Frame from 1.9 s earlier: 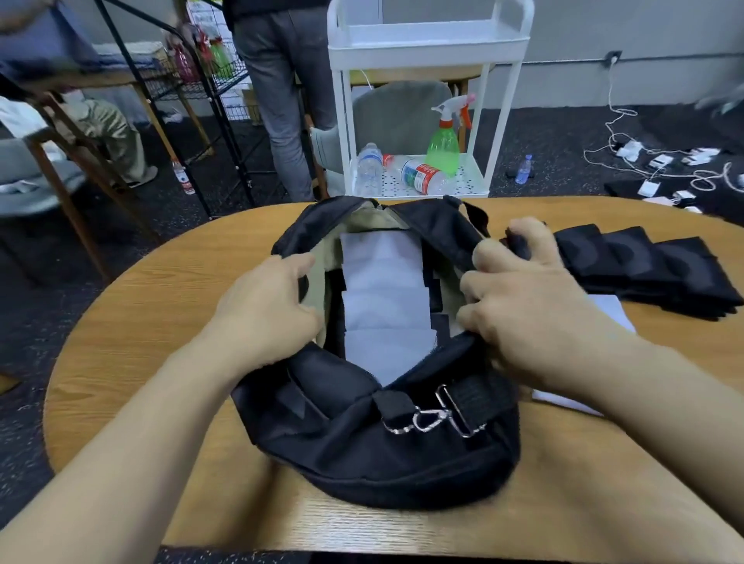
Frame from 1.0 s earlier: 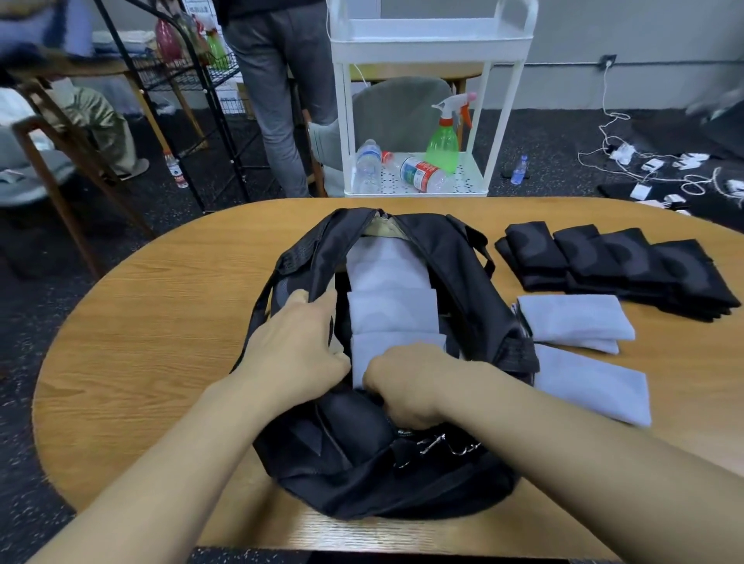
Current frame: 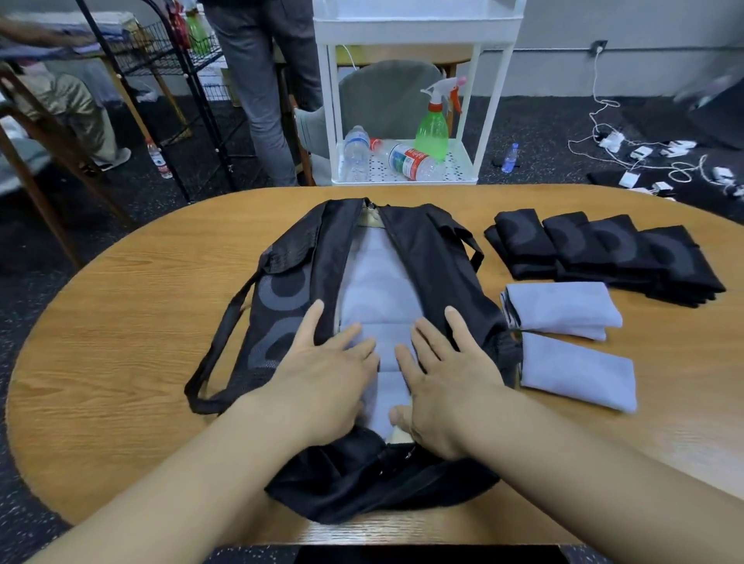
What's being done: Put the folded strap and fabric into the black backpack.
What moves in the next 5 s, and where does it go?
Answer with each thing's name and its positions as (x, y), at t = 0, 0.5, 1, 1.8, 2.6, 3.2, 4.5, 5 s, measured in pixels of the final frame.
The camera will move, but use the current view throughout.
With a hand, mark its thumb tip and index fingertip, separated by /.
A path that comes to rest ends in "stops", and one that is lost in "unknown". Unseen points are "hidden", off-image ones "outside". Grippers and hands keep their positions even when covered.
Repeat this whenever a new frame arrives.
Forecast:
black backpack: (372, 358) (374, 365) (371, 333) (382, 343) (375, 349) stops
folded light blue fabric: (579, 371) (579, 371) (579, 371) (579, 371) (630, 390) (650, 422) (388, 329) (385, 355)
left hand: (365, 385)/(381, 338) (349, 293)/(364, 263) (316, 257)/(336, 205) (357, 317)/(343, 235) (529, 345)/(546, 358) (548, 372)/(549, 384) (344, 286)/(346, 276) (350, 338)/(348, 338)
right hand: (386, 397)/(390, 334) (425, 331)/(433, 312) (427, 262)/(422, 226) (444, 319)/(464, 275) (622, 365)/(627, 376) (645, 406)/(663, 422) (446, 316)/(437, 294) (437, 343)/(429, 324)

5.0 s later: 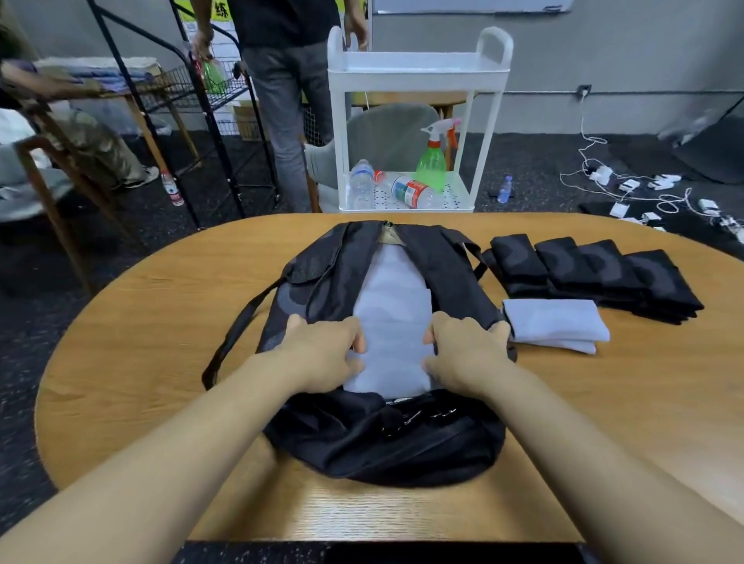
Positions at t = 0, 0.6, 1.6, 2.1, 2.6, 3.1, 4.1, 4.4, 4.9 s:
folded light blue fabric: (556, 320) (556, 320) (556, 320) (556, 317) (552, 323) (562, 324) (392, 329) (388, 331) (385, 332)
left hand: (359, 348)/(357, 348) (372, 355)/(391, 358) (508, 306)/(521, 306) (521, 302)/(513, 309) (532, 312)/(520, 309) (529, 313)/(530, 307) (352, 307)/(352, 295) (353, 315)/(350, 302) (326, 325)/(343, 297)
right hand: (439, 353)/(431, 336) (436, 379)/(438, 372) (573, 332)/(549, 331) (595, 308)/(605, 303) (570, 320)/(580, 298) (588, 327)/(613, 322) (440, 314)/(434, 303) (425, 316)/(438, 298) (432, 338)/(439, 345)

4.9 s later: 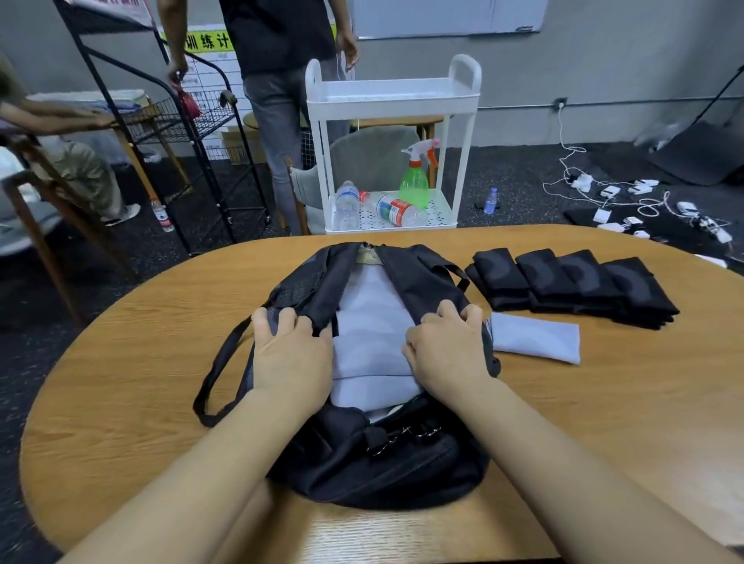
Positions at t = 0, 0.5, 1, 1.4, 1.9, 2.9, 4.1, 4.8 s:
folded light blue fabric: (535, 338) (535, 338) (539, 337) (536, 337) (561, 303) (368, 321) (377, 326) (387, 317)
left hand: (311, 349)/(328, 320) (464, 305)/(466, 308) (503, 313)/(503, 319) (507, 319)/(503, 315) (530, 291)/(531, 280) (336, 304)/(333, 306) (307, 307)/(333, 288) (400, 348)/(382, 304)
right hand: (418, 355)/(424, 362) (553, 336)/(546, 360) (575, 326)/(583, 335) (562, 331)/(572, 332) (585, 301)/(608, 296) (394, 308)/(413, 301) (339, 398)/(349, 327) (414, 309)/(415, 303)

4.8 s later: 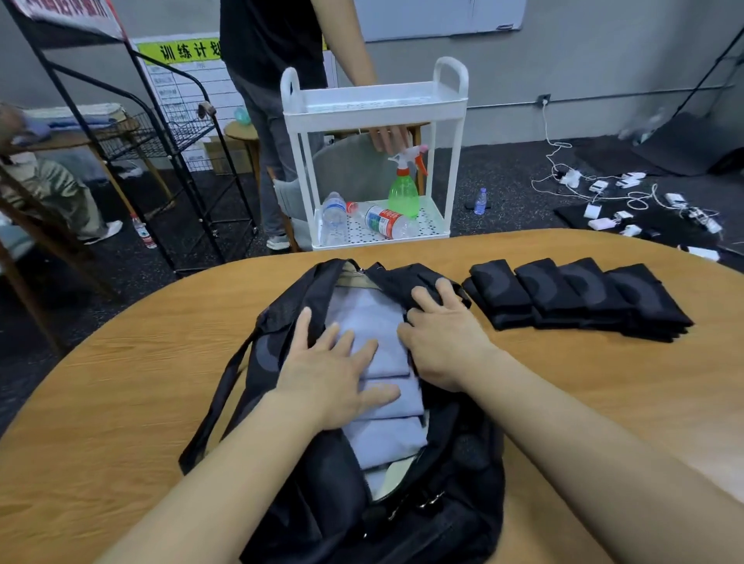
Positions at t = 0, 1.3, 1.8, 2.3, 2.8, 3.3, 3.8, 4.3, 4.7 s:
black backpack: (366, 419) (369, 406) (324, 381) stops
folded light blue fabric: (381, 349) (367, 322) stops
folded black fabric: (500, 286) (500, 286) (500, 286) (500, 286) (505, 298) (500, 313) (526, 360) (577, 414) (571, 410)
folded black fabric: (507, 317) (507, 317) (507, 317) (507, 317) (498, 316) (495, 323) (529, 377) (581, 440) (584, 444)
folded black fabric stack: (548, 292) (548, 292) (548, 292) (548, 292) (549, 281) (547, 283) (562, 314) (583, 350) (589, 358)
left hand: (397, 385)/(376, 333) (314, 321)/(332, 279) (386, 304)/(410, 273) (497, 275)/(512, 254) (491, 279)/(531, 260) (509, 292)/(529, 271) (523, 335)/(527, 303) (562, 395)/(544, 375) (549, 360)/(538, 351)
right hand: (411, 338)/(412, 329) (382, 327)/(409, 280) (424, 331)/(432, 286) (538, 323)/(570, 288) (510, 306)/(513, 300) (511, 311)/(516, 292) (556, 355)/(536, 327) (622, 400)/(565, 383) (648, 373)/(614, 340)

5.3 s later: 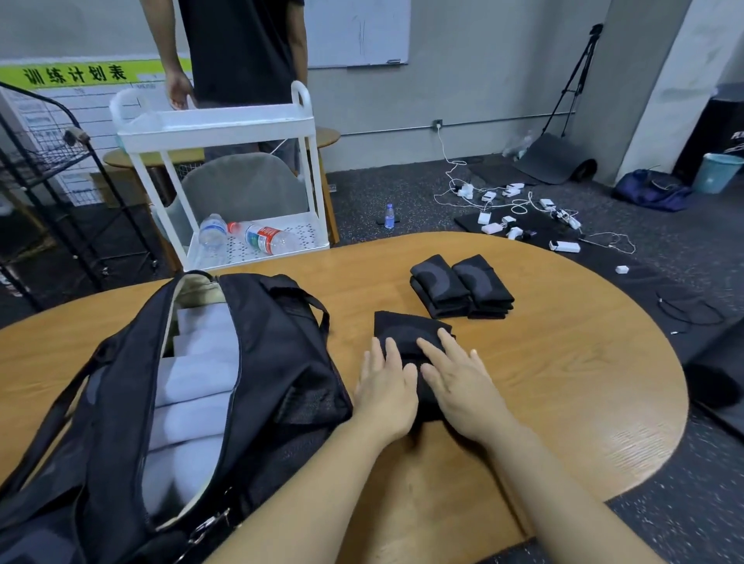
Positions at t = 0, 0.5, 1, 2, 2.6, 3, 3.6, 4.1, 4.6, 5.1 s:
black backpack: (186, 419) (186, 419) (186, 419) (186, 419) (186, 419) (186, 419) (186, 419) (225, 433) (188, 424) (188, 424)
folded black fabric: (421, 384) (428, 378) (417, 381) (378, 335) (202, 328) (221, 330) (215, 341) (215, 339) (203, 343) (203, 343)
folded black fabric: (425, 410) (426, 394) stops
left hand: (407, 360)/(386, 335) (383, 329)/(373, 308) (396, 372)/(381, 362) (347, 309)/(335, 312) (168, 318)/(175, 314) (184, 315)/(187, 323) (182, 340)/(208, 329) (161, 353)/(197, 330) (320, 320)/(335, 312) (395, 386)/(383, 389)
right hand: (426, 363)/(420, 336) (487, 313)/(473, 304) (435, 357)/(451, 359) (376, 324)/(407, 315) (216, 314)/(227, 293) (247, 310)/(247, 292) (234, 371)/(234, 346) (212, 342)/(230, 328) (377, 350)/(368, 352) (452, 370)/(473, 383)

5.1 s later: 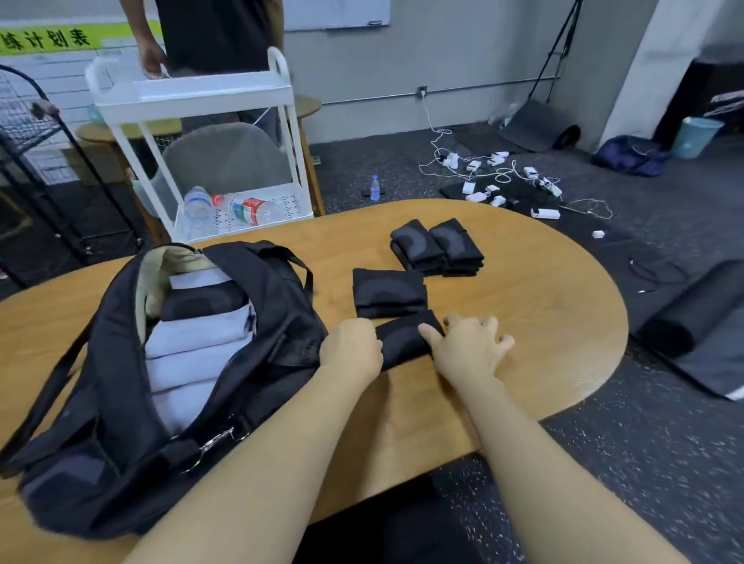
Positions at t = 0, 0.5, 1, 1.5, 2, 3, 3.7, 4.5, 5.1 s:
folded black fabric: (406, 338) (417, 334) (310, 272) (192, 281) (220, 281) (219, 289) (216, 284) (200, 284) (200, 284)
left hand: (375, 335)/(365, 339) (388, 330)/(378, 325) (255, 264)/(251, 253) (138, 274)/(159, 256) (163, 280)/(183, 269) (177, 303)/(189, 254) (182, 297)/(181, 263) (251, 288)/(260, 264) (365, 280)/(357, 268)
right hand: (425, 320)/(445, 331) (438, 325)/(449, 323) (322, 261)/(339, 256) (199, 276)/(209, 254) (232, 266)/(235, 250) (213, 293)/(218, 264) (199, 293)/(218, 264) (328, 287)/(325, 288) (436, 287)/(439, 288)

